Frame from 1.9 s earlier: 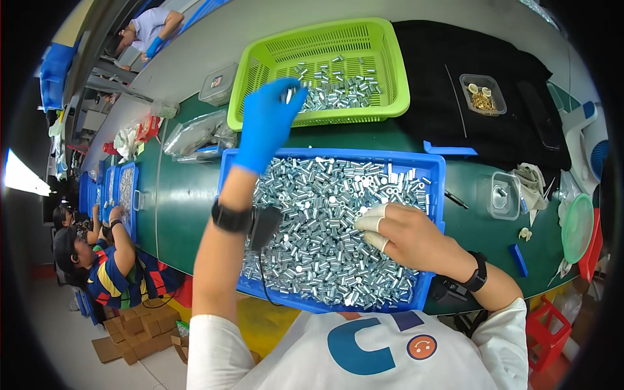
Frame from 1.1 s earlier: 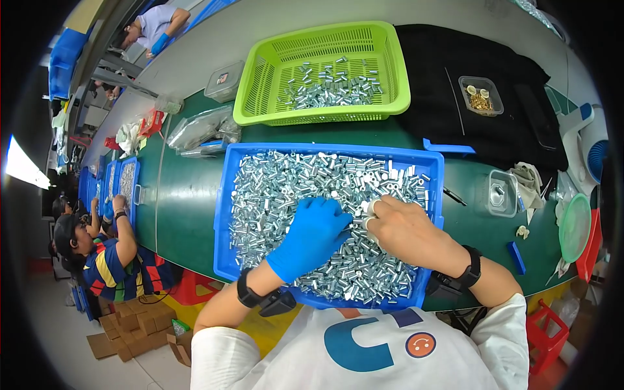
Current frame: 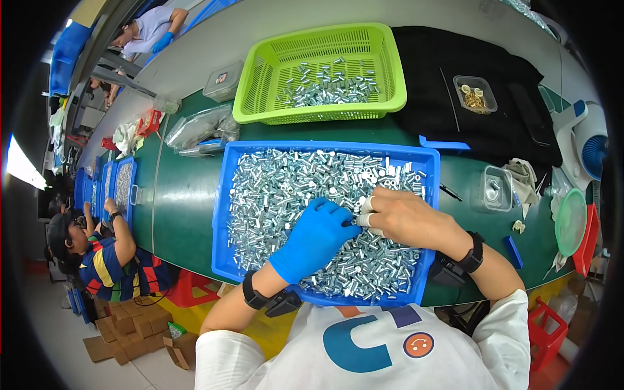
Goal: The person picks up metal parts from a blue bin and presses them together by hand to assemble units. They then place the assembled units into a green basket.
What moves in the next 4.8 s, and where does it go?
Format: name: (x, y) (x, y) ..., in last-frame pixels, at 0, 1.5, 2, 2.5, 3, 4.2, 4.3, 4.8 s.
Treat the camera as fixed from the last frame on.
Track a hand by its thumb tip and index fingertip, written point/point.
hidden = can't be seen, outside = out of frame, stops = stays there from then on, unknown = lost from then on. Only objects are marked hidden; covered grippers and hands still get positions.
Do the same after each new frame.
bunch of silver metal sleeves: (349, 222) (337, 249) (345, 229) (343, 240) (341, 250) (343, 269) (344, 269) (328, 262)
left hand: (344, 235)/(356, 229) (337, 254)/(344, 249) (350, 229)/(349, 226) (357, 254)/(360, 240) (342, 258)/(342, 246) (348, 279)/(344, 263) (349, 278)/(344, 262) (335, 243)/(347, 248)
right hand: (376, 226)/(371, 223) (353, 262)/(349, 242) (385, 237)/(377, 224) (381, 235)/(383, 232) (383, 231)/(382, 228) (365, 275)/(350, 256) (364, 275)/(349, 255) (370, 258)/(360, 233)

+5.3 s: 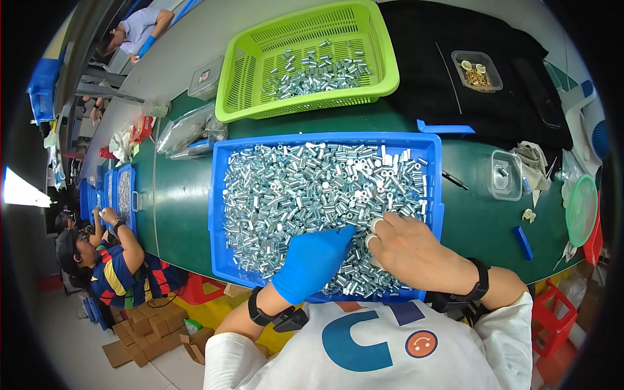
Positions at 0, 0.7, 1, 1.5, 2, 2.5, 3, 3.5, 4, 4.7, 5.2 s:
bunch of silver metal sleeves: (330, 255) (337, 244) (341, 252) (338, 255) (339, 252) (346, 255) (340, 254) (331, 264) (321, 261) (308, 257) (338, 242)
left hand: (345, 245)/(347, 233) (339, 254)/(343, 236) (344, 262)/(348, 242) (344, 264)/(346, 248) (345, 262)/(346, 245) (344, 264)/(346, 249) (341, 257)/(341, 242) (350, 258)/(348, 247) (348, 266)/(350, 253) (329, 254)/(336, 244) (336, 248)/(341, 235)
right hand: (382, 257)/(385, 247) (381, 251)/(378, 243) (376, 262)/(362, 253) (362, 259)/(354, 250) (361, 253)/(353, 243) (362, 256)/(356, 248) (363, 252)/(356, 243) (372, 242)/(369, 231) (373, 260)/(377, 252) (378, 253)/(382, 249) (354, 254)/(351, 241)

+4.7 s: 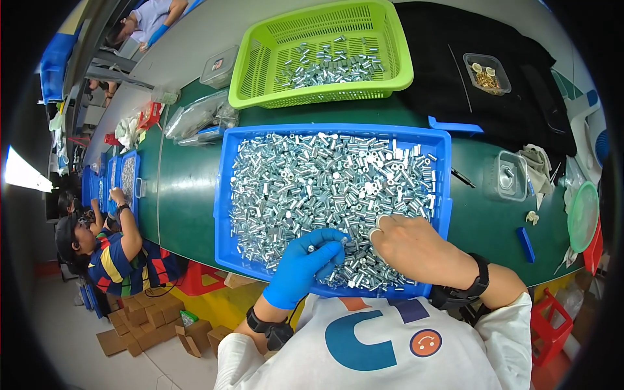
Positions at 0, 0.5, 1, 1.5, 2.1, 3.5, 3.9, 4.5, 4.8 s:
bunch of silver metal sleeves: (314, 249) (346, 234) (349, 238) (342, 243) (340, 245) hidden hidden hidden hidden
left hand: (336, 246)/(343, 236) (343, 239)/(348, 226) (348, 245)/(349, 229) (349, 250)/(351, 237) (344, 252)/(345, 239) (347, 210)/(349, 194) (354, 242)/(355, 229) (352, 242)/(353, 224) (351, 250)/(353, 230)
right hand: (384, 247)/(388, 243) (362, 246)/(359, 233) (364, 247)/(365, 235) (362, 251)/(363, 236) (359, 252)/(363, 237) (376, 235)/(376, 230) (376, 234)/(377, 229) (366, 241)/(360, 231) (366, 246)/(357, 229)

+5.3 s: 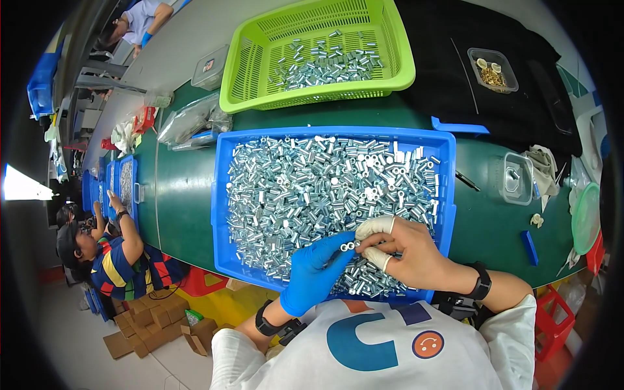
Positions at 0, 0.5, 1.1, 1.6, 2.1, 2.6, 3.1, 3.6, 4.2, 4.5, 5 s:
bunch of silver metal sleeves: (348, 247) (337, 240) (325, 232) (343, 224) (362, 214) (362, 234) (351, 242) (348, 257) (322, 238) (337, 229) (366, 210)
left hand: (348, 256)/(349, 235) (325, 227)/(330, 216) (346, 234)/(347, 219) (352, 229)/(351, 216) (356, 218)/(363, 207) (362, 239)/(365, 221) (351, 249)/(352, 230) (348, 264)/(347, 245) (340, 225)/(348, 219) (369, 210)/(368, 200) (370, 220)/(368, 203)
right hand: (369, 253)/(359, 230) (380, 233)/(376, 224) (383, 236)/(382, 233) (378, 236)/(378, 230) (379, 226)/(376, 213) (376, 243)/(369, 227) (378, 241)/(358, 223) (369, 266)/(352, 240) (386, 219)/(378, 199) (399, 209)/(397, 202) (393, 215)/(392, 204)

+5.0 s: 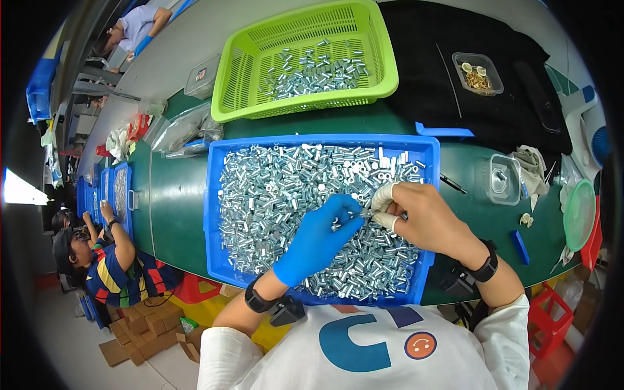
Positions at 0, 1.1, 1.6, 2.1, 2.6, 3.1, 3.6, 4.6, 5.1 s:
bunch of silver metal sleeves: (355, 214) (333, 262) (334, 257) (336, 252) (340, 262) (325, 258) hidden hidden hidden
silver threaded metal sleeve: hidden hidden hidden hidden hidden hidden hidden (352, 243) (357, 255)
left hand: (359, 224)/(357, 207) (331, 259)/(340, 252) (369, 242)/(365, 234) (341, 231)/(347, 237) (345, 228)/(355, 239) (336, 246)/(346, 237) (373, 240)/(373, 227) (346, 246)/(349, 236) (346, 260)/(349, 248)
right hand: (381, 219)/(380, 208) (376, 248)/(369, 233) (401, 220)/(398, 213) (364, 247)/(363, 237) (356, 257)/(357, 242) (378, 230)/(372, 218) (394, 221)/(393, 213) (365, 249)/(360, 239) (362, 261)/(361, 246)

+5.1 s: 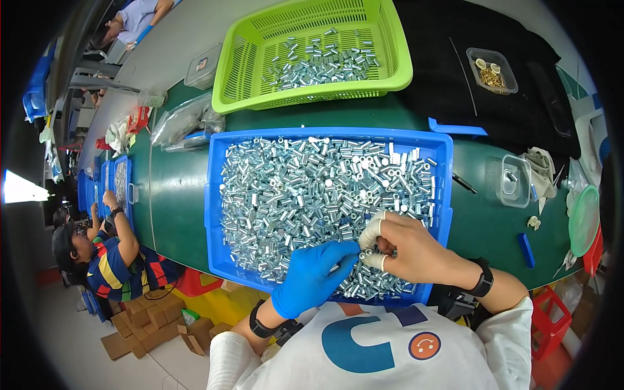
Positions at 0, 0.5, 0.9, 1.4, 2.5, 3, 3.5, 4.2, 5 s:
bunch of silver metal sleeves: hidden hidden hidden hidden hidden (361, 248) (355, 267) (337, 265) (364, 248)
silver threaded metal sleeve: (364, 255) (360, 259) (357, 260) (525, 186) (512, 191) stops
left hand: (352, 260)/(356, 247) (349, 265)/(352, 252) (348, 264)/(349, 251) (344, 247)/(348, 241) (377, 243)/(375, 231) (357, 255)/(355, 238) (350, 276)/(347, 257) (355, 231)/(363, 243) (359, 255)/(367, 240)
right hand: (369, 261)/(367, 246) (362, 267)/(364, 252) (371, 261)/(371, 247) (523, 192)/(527, 182) (405, 243)/(408, 237) (383, 255)/(379, 241) (363, 275)/(360, 260) (404, 231)/(403, 222) (383, 250)/(377, 233)

